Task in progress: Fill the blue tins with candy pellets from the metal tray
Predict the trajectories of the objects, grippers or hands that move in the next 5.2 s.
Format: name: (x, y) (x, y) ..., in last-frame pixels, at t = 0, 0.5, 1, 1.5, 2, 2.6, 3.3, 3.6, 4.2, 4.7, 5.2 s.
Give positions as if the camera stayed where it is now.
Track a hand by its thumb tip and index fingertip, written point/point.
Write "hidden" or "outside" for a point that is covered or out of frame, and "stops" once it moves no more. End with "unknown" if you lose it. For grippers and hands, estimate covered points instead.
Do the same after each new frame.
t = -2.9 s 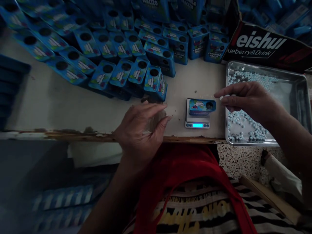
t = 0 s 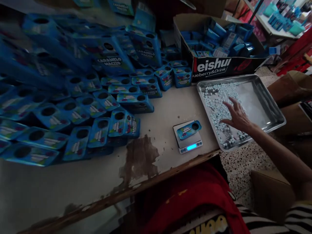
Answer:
handful of pale blue candy pellets: hidden hidden (233, 114) (210, 114) (201, 121) hidden hidden hidden hidden hidden hidden
right hand: (218, 119)/(221, 103) (217, 114)/(219, 116) (228, 110)/(229, 109) (200, 121)/(204, 121) (190, 133)/(188, 126) (228, 112)/(230, 108) (192, 130)/(194, 128) (197, 125)/(192, 131) (212, 135)/(212, 137) (208, 147)/(208, 148) (200, 124)/(197, 123)

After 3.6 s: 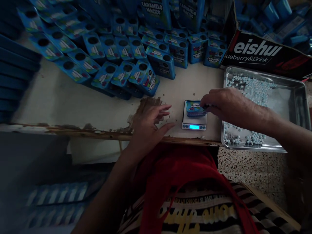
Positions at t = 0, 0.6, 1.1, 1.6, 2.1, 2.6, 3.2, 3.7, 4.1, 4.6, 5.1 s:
left hand: (176, 122)/(171, 107) (168, 125)/(166, 114) (160, 129)/(159, 119) (191, 106)/(189, 101) (199, 99)/(194, 94) (166, 108)/(160, 102) (165, 111)/(163, 108) (172, 114)/(170, 111) (167, 116)/(165, 110) stops
right hand: (208, 106)/(201, 110) (219, 126)/(218, 127) (209, 136)/(208, 138) (213, 106)/(209, 104) (216, 100)/(212, 99) (232, 108)/(230, 100) (229, 121)/(229, 118) (237, 112)/(240, 111) (209, 105)/(210, 102) (208, 101)/(208, 95) (207, 95)/(215, 96)

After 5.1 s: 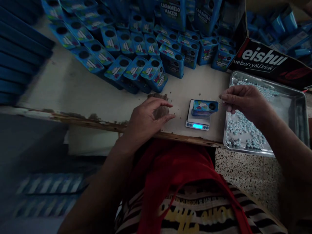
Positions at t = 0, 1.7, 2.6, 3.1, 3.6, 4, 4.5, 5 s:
blue candy tin: (205, 108) outside hidden hidden hidden hidden hidden hidden
blue candy tin: (154, 73) (154, 73) (205, 111) (205, 107) stops
handful of pale blue candy pellets: hidden hidden hidden hidden (251, 121) (248, 116) (228, 102) hidden
left hand: (174, 113)/(171, 107) outside unknown
right hand: (216, 95)/(222, 97) (171, 78)/(162, 72) (216, 115)/(219, 111) (236, 122)/(235, 118) (250, 111)/(251, 115) (242, 114)/(244, 115) (219, 104)/(217, 105) (211, 105)/(209, 105)

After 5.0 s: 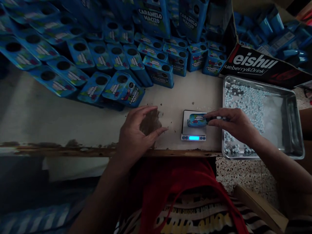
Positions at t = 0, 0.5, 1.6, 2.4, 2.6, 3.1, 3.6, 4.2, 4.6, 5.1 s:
blue candy tin: (198, 120) (198, 120) (209, 120) outside hidden hidden hidden hidden hidden hidden
blue candy tin: (159, 72) (159, 72) (159, 72) (171, 77) (194, 91) (197, 120) (197, 120) (197, 120) (197, 120) (242, 116)
left hand: (166, 126)/(157, 108) (168, 132)/(158, 113) (208, 126)/(212, 112) outside unknown
right hand: (207, 121)/(204, 119) (247, 115)/(244, 113) (235, 97)/(234, 101) (182, 79)/(184, 82) (206, 95)/(207, 98) (216, 122)/(217, 121) (242, 121)/(244, 120) (243, 119)/(246, 119) (241, 118)/(244, 119) (247, 110)/(237, 113)

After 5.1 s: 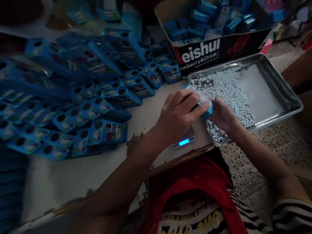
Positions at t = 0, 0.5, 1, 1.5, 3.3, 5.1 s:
blue candy tin: (200, 102) (196, 100) (175, 124) (175, 125) outside hidden
left hand: (199, 106)/(204, 102) (194, 104)/(190, 96) (178, 130)/(169, 122) (144, 142)/(134, 135) outside (108, 157)/(91, 150)
right hand: (213, 93)/(208, 99) (212, 97)/(209, 99) (206, 108)/(205, 108) (202, 101)/(207, 102) (120, 124)/(122, 126) (218, 108)/(221, 109)

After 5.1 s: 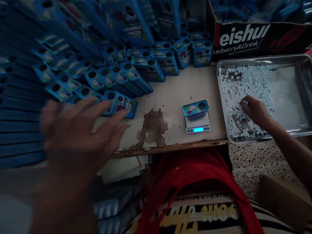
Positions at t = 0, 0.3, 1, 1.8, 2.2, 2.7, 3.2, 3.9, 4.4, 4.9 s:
blue candy tin: (195, 109) (195, 109) (197, 107) (234, 91) (229, 92) (193, 113) (194, 112) (194, 112) (198, 112) (227, 100)
left hand: (130, 124)/(118, 112) (174, 123)/(166, 104) (199, 115)/(194, 105) (225, 95)/(233, 97) (221, 91)/(226, 86) (199, 121)/(190, 110) (155, 124)/(148, 113) (178, 122)/(162, 102) (195, 116)/(196, 106) (220, 100)/(224, 94)
right hand: (238, 105)/(240, 107) (262, 95)/(261, 106) (241, 113)/(238, 112) (245, 101)/(243, 104) (241, 105)/(242, 103) (239, 104)/(240, 106) (236, 102)/(236, 101) (228, 95)/(231, 97) (230, 103)/(233, 98) (240, 98)/(237, 101)

